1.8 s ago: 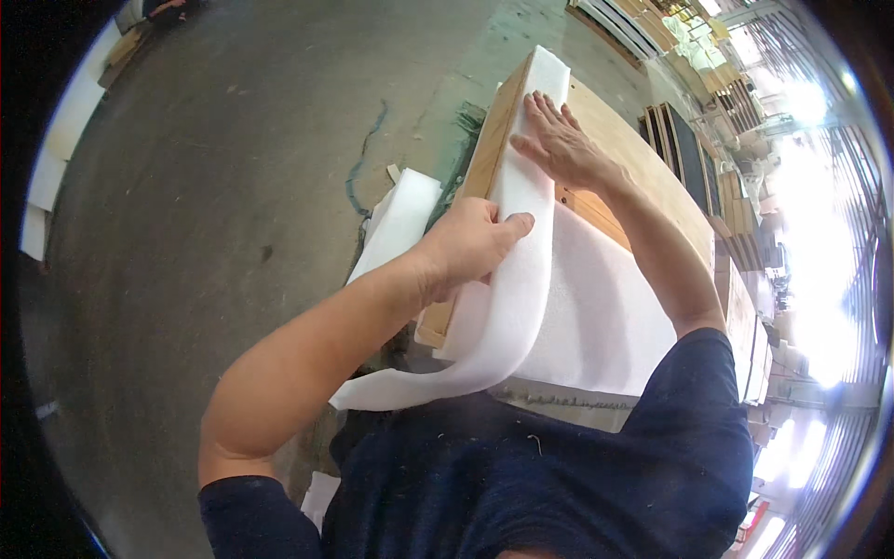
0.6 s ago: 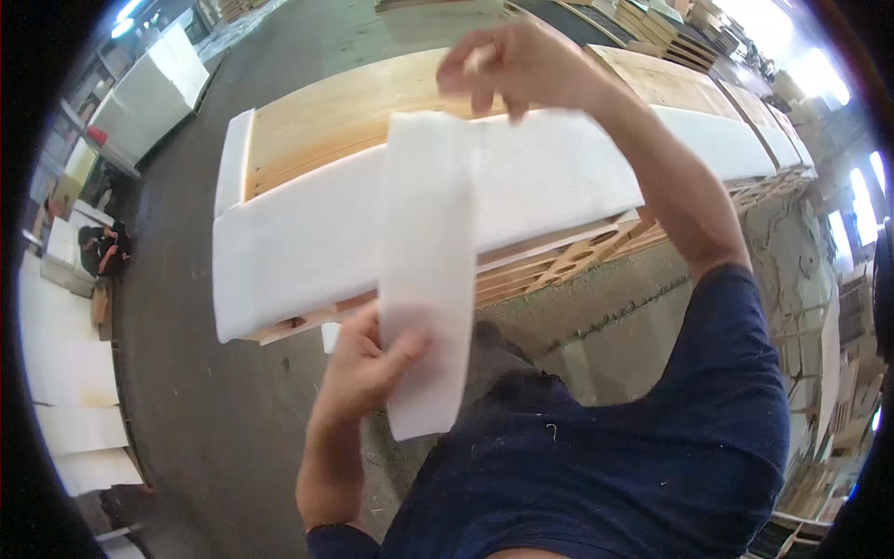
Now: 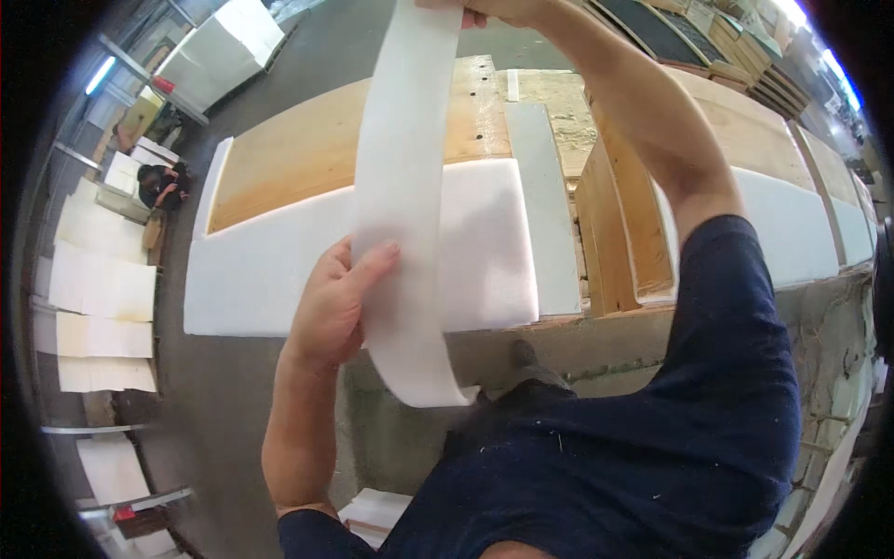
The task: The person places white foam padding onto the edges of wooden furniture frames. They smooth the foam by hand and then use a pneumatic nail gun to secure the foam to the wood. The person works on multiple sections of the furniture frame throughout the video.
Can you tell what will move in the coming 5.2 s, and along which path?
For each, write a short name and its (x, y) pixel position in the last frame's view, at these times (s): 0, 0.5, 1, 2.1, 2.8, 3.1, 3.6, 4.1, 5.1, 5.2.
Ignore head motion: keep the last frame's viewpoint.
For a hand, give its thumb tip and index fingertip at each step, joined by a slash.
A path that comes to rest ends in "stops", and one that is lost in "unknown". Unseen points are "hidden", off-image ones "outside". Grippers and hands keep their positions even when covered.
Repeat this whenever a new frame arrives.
white foam strip: (401, 224) (448, 214) (461, 218) (589, 304) (687, 183) (637, 160) (648, 164) (651, 157) (771, 205) (780, 198)
left hand: (388, 240)/(405, 232) (458, 173)/(469, 188) (475, 175)/(482, 190) (611, 228)/(590, 230) (727, 210)/(718, 214) (671, 164)/(672, 170) (673, 170)/(669, 175) (673, 176)/(671, 189) (810, 238)/(800, 235) (813, 237)/(803, 235)
right hand: (419, 2)/(433, 10) (441, 51)/(449, 51) (441, 61)/(446, 51) (465, 136)/(466, 115) (648, 18)/(640, 18) (587, 43)/(585, 46) (582, 65)/(572, 48) (627, 140)/(609, 96) (817, 199)/(808, 200) (824, 196)/(815, 195)

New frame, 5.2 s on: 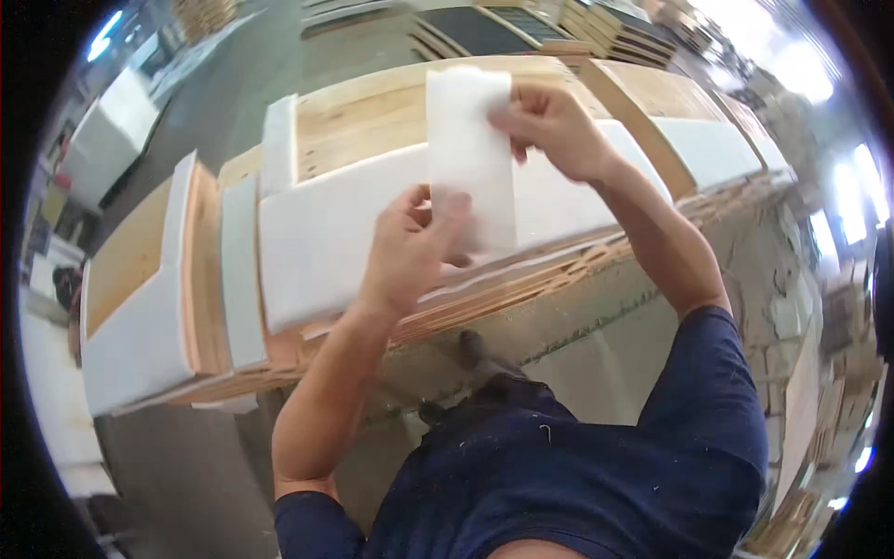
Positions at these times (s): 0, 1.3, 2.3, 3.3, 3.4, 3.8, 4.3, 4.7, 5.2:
white foam strip: (469, 161) (557, 71) (606, 83) stops
white foam strip: hidden hidden hidden (660, 535) (660, 535) (660, 535) (660, 535) (663, 526) (684, 530)
left hand: (465, 194)/(467, 197) (552, 81)/(541, 87) (601, 81)/(573, 86) (746, 357)/(741, 352) (754, 367)/(751, 362) (801, 418)/(799, 415) (788, 465)/(792, 458) (788, 457)/(790, 451) (786, 458)/(788, 452)
right hand: (493, 116)/(494, 125) (541, 60)/(542, 62) (729, 246)/(709, 236) (718, 435)/(708, 435) (704, 457)/(695, 458) (697, 492)/(689, 492) (713, 525)/(706, 521) (701, 530)/(689, 530) (724, 532)/(722, 531)

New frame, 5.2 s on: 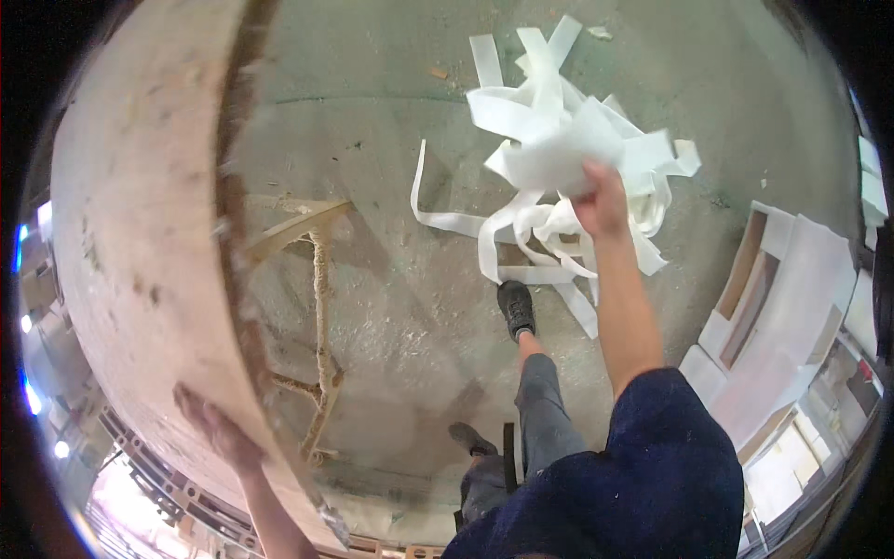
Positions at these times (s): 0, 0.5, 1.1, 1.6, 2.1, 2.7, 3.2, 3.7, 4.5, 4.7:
white foam strip: (566, 151) (492, 83) (431, 462) (435, 486) (457, 553) outside (506, 554) (564, 553) outside outside
white foam strip: (601, 140) hidden outside outside outside outside outside outside outside outside
left hand: (203, 404)/(181, 386) (224, 389)/(198, 356) outside outside outside unknown
right hand: (587, 161)/(574, 143) outside/(443, 495) outside outside outside outside outside outside outside outside

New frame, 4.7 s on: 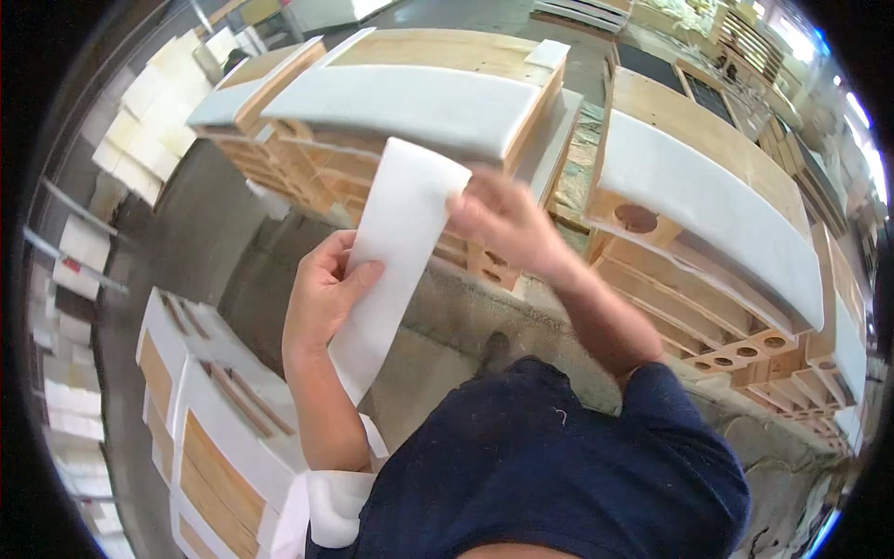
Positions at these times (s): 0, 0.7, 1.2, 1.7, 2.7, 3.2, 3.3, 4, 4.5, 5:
white foam strip: (391, 266) (452, 125) (491, 122) (493, 126) (540, 144) (639, 136) (652, 152) (640, 162) stops
left hand: (382, 264)/(379, 241) (480, 69)/(482, 80) (509, 89)/(508, 102) (510, 95)/(506, 108) (544, 135)/(536, 147) (595, 203)/(597, 201) (630, 172)/(630, 178) (642, 126)/(641, 131) (640, 132)/(641, 140) (639, 140)/(640, 155)
right hand: (442, 215)/(440, 212) (524, 39)/(530, 42) (534, 68)/(536, 69) (522, 72)/(526, 63) (536, 55)/(529, 76) (712, 21)/(705, 21) (693, 24)/(687, 26) (633, 73)/(634, 79) (618, 79)/(623, 70) (621, 114)/(623, 92)

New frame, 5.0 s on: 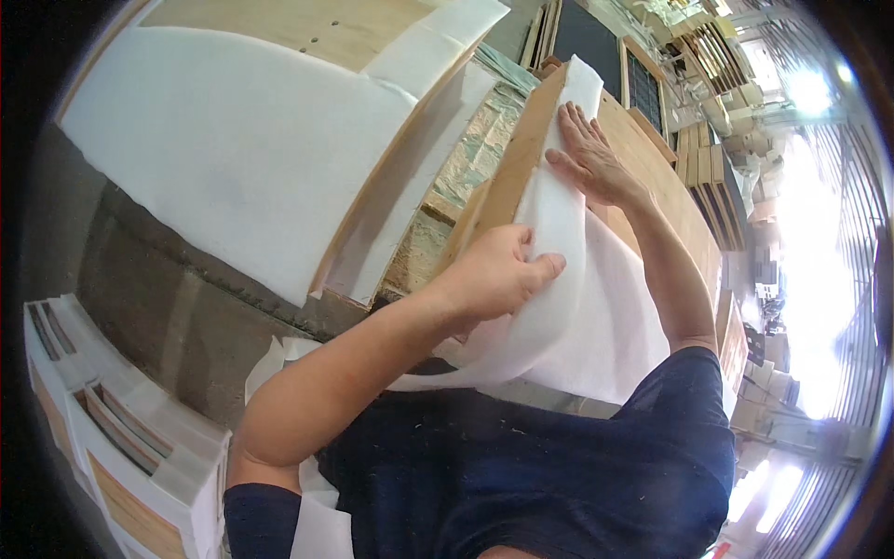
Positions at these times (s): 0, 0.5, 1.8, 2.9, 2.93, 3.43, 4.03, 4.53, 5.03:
white foam strip: (555, 252) (531, 301) (697, 403) (666, 338) (666, 337) (665, 343) (677, 359) (697, 398) (719, 427)
left hand: (560, 261)/(550, 263) (579, 262)/(562, 263) (691, 433)/(683, 415) (709, 353)/(698, 353) (709, 352)/(697, 352) (706, 353)/(696, 354) (706, 348)/(692, 351) (717, 381)/(707, 374) (718, 444)/(714, 436)
right hand: (546, 152)/(564, 107) (530, 155)/(560, 106) (785, 314)/(778, 306) (711, 229)/(707, 222) (711, 229)/(707, 223) (698, 242)/(702, 216) (702, 313)/(706, 276) (697, 312)/(706, 280) (748, 401)/(746, 391)

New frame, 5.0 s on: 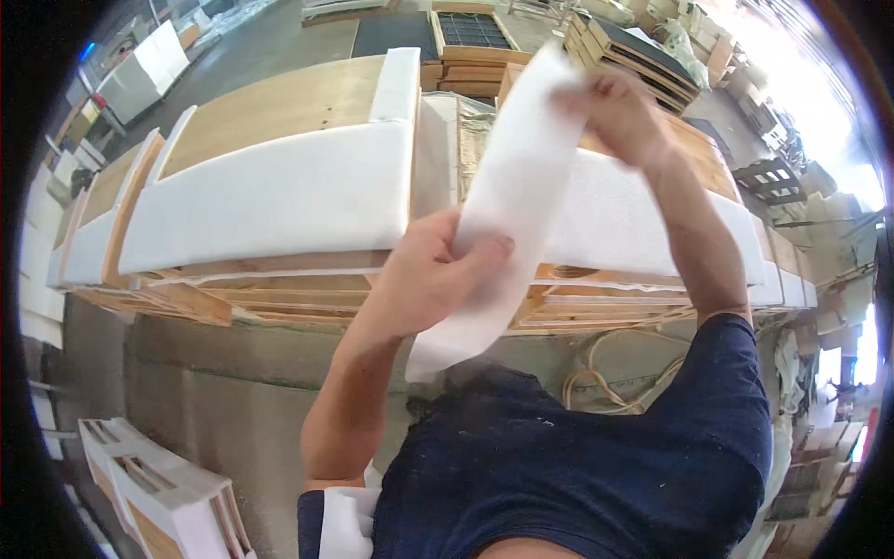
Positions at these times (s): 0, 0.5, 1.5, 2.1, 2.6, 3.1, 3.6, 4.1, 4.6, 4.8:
white foam strip: (510, 210) (585, 189) (569, 194) (571, 199) (675, 247) (731, 270) (727, 246) (711, 234) stops
left hand: (510, 245)/(509, 238) (602, 176)/(594, 180) (564, 165)/(562, 165) (566, 164)/(563, 176) (675, 233)/(661, 224) (729, 294)/(713, 276) (762, 239)/(749, 238) (752, 222)/(742, 226) stops
right hand: (549, 104)/(546, 103) (550, 49)/(548, 53) (517, 88)/(511, 71) (532, 139)/(530, 100) (536, 117)/(531, 101) (776, 180)/(762, 176) (746, 140)/(739, 141) (706, 126)/(701, 123) (692, 126)/(688, 123) (698, 134)/(690, 118)

